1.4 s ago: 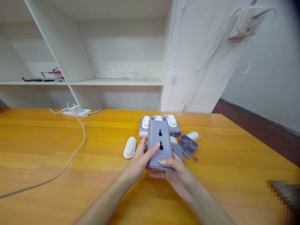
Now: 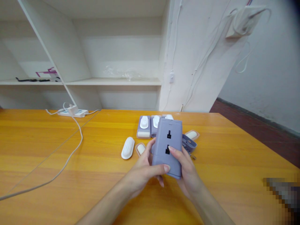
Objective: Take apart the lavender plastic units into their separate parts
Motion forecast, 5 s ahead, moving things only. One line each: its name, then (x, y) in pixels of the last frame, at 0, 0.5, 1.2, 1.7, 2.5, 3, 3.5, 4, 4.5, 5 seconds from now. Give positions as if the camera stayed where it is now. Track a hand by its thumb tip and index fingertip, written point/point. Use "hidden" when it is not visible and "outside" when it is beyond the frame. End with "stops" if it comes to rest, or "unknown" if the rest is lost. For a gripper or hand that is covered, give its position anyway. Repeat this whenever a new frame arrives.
lavender housing with two keyhole slots: (168, 142) (172, 141) (169, 142) (170, 141) (170, 141) (171, 146) (180, 160) (180, 163) (181, 163) (183, 159)
lavender end cap: (166, 169) (168, 169) (167, 169) (168, 165) (169, 167) (170, 174) (177, 184) (177, 185) (177, 186) (180, 187)
left hand: (170, 167)/(163, 142) (172, 164)/(165, 147) (170, 165)/(170, 155) (170, 161)/(169, 153) (171, 164)/(170, 153) (172, 171)/(173, 159) (182, 187)/(179, 163) (182, 188)/(178, 162) (182, 188)/(178, 164) (185, 187)/(178, 170)
right hand: (171, 146)/(166, 138) (172, 144)/(170, 136) (169, 145)/(167, 138) (169, 142)/(166, 139) (171, 143)/(168, 138) (172, 149)/(171, 138) (180, 147)/(183, 132) (177, 148)/(182, 141) (179, 147)/(181, 144) (183, 138)/(184, 139)

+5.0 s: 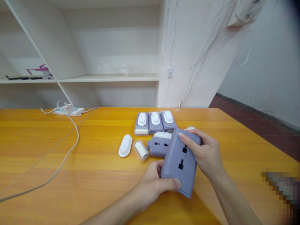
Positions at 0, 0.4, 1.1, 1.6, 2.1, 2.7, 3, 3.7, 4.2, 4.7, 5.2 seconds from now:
lavender housing with two keyhole slots: (181, 156) (183, 157) (181, 155) (183, 157) (181, 164) (184, 162) (184, 161) (183, 159) (183, 156) (184, 156) (188, 154)
lavender end cap: (178, 185) (181, 188) (179, 186) (182, 188) (182, 197) (185, 195) (183, 193) (180, 190) (178, 184) stops
left hand: (183, 185)/(175, 167) (185, 187)/(178, 170) (184, 184)/(179, 170) (186, 188)/(181, 173) (190, 202)/(186, 173) (191, 195)/(182, 174) (191, 194)/(186, 178) (189, 189)/(182, 174) (184, 183)/(179, 170) (185, 183)/(182, 174) (187, 186)/(181, 175)
right hand: (181, 134)/(182, 136) (181, 134)/(182, 134) (180, 134)/(179, 134) (179, 135)/(178, 135) (176, 141)/(176, 144) (178, 139)/(177, 137) (180, 138)/(179, 140) (180, 136)/(179, 138) (181, 134)/(181, 136) (181, 134)/(181, 135) (187, 133)/(187, 132)

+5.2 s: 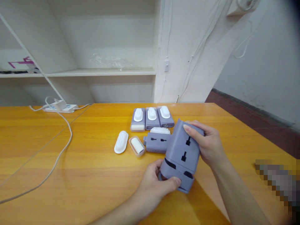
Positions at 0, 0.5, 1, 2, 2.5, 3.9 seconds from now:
lavender housing with two keyhole slots: (184, 148) (189, 138) (192, 135) (201, 131) (193, 133) (184, 135)
lavender end cap: (176, 179) (175, 175) (174, 173) (133, 135) (98, 123) (113, 132)
small lavender slotted plate: hidden hidden hidden (164, 111) (116, 109) (124, 115)
metal coil spring: hidden hidden (181, 158) (150, 122) (108, 114) (119, 122)
left hand: (182, 180)/(177, 169) (184, 186)/(175, 167) (184, 181)/(174, 167) (137, 134)/(129, 129) (99, 118)/(94, 119) (111, 124)/(106, 126)
right hand: (184, 127)/(183, 127) (194, 121)/(194, 121) (202, 121)/(200, 123) (214, 124)/(217, 127) (206, 124)/(207, 126) (194, 124)/(193, 126)

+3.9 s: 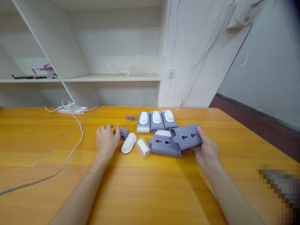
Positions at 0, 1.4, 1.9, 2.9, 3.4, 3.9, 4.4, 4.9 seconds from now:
lavender housing with two keyhole slots: (187, 137) (166, 145) (157, 143) (213, 138) stops
lavender end cap: (120, 133) (120, 133) (120, 133) (120, 131) (132, 131) (145, 141) (149, 148) (119, 134)
small lavender slotted plate: (131, 118) (131, 118) (131, 118) (130, 118) (166, 120) (183, 133) (197, 132) (197, 135)
metal coil spring: (127, 124) (127, 124) (127, 124) (126, 124) (153, 125) (164, 138) (177, 139) (181, 142)
left hand: (119, 126)/(114, 127) (165, 163)/(156, 134) (152, 150)/(140, 127) (126, 130)/(118, 126) (139, 137)/(134, 126) (149, 149)/(152, 139) (151, 153)/(156, 138) (125, 133)/(117, 128)
right hand: (197, 128)/(196, 129) (180, 134)/(179, 127) (163, 158)/(167, 135) (206, 135)/(232, 144) (202, 132)/(216, 129) (178, 136)/(179, 127) (189, 132)/(191, 131) (183, 132)/(186, 135)

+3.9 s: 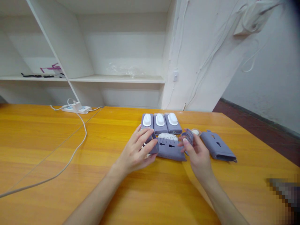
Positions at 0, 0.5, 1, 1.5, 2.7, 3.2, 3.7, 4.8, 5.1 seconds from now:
lavender end cap: (150, 144) (156, 151) (123, 135) stops
small lavender slotted plate: (189, 137) (204, 137) (203, 140) (179, 144) (207, 141) (205, 140) (198, 143) (204, 148) (204, 148)
metal coil spring: (170, 141) (183, 143) (186, 146) hidden (133, 130) (134, 130) hidden (135, 128) (135, 128)
lavender unit with white brush and roller: (147, 123) (147, 123) (147, 123) (147, 123) (147, 123) (147, 123) (148, 123) (167, 139) (170, 140)
clear plastic cap: (147, 132) (147, 132) (147, 132) (147, 132) (147, 132) (147, 132) (148, 131) (143, 137) (148, 139)
left hand: (153, 152)/(158, 142) (155, 156)/(162, 141) (129, 134)/(120, 129) (166, 155)/(168, 148) (135, 131)/(130, 125) (145, 137)/(142, 130) (149, 135)/(144, 123) (142, 127)/(151, 128) (153, 132)/(153, 136)
right hand: (183, 140)/(185, 131) (195, 136)/(196, 135) (188, 136)/(191, 139) (176, 142)/(170, 155) (202, 139)/(210, 133) (201, 139)/(203, 133) (193, 140)/(194, 134) (174, 142)/(183, 126) (180, 140)/(181, 132)

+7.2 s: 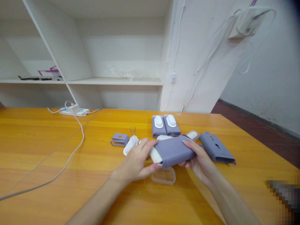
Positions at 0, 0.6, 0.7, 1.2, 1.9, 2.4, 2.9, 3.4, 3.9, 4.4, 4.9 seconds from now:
left hand: (159, 166)/(158, 144) (157, 161)/(157, 143) (159, 163)/(157, 142) (167, 168)/(150, 149) (170, 173)/(149, 155) (171, 177)/(150, 156) (163, 165)/(150, 149) (158, 165)/(157, 144) (167, 180)/(162, 151) (151, 147)/(150, 141) (163, 180)/(149, 149)
right hand: (184, 141)/(180, 137) (183, 142)/(180, 137) (184, 142)/(181, 136) (185, 140)/(184, 132) (186, 140)/(183, 134) (186, 140)/(183, 136) (183, 140)/(180, 136) (181, 141)/(177, 136) (183, 139)/(179, 146) (187, 139)/(185, 145) (182, 138)/(176, 143)

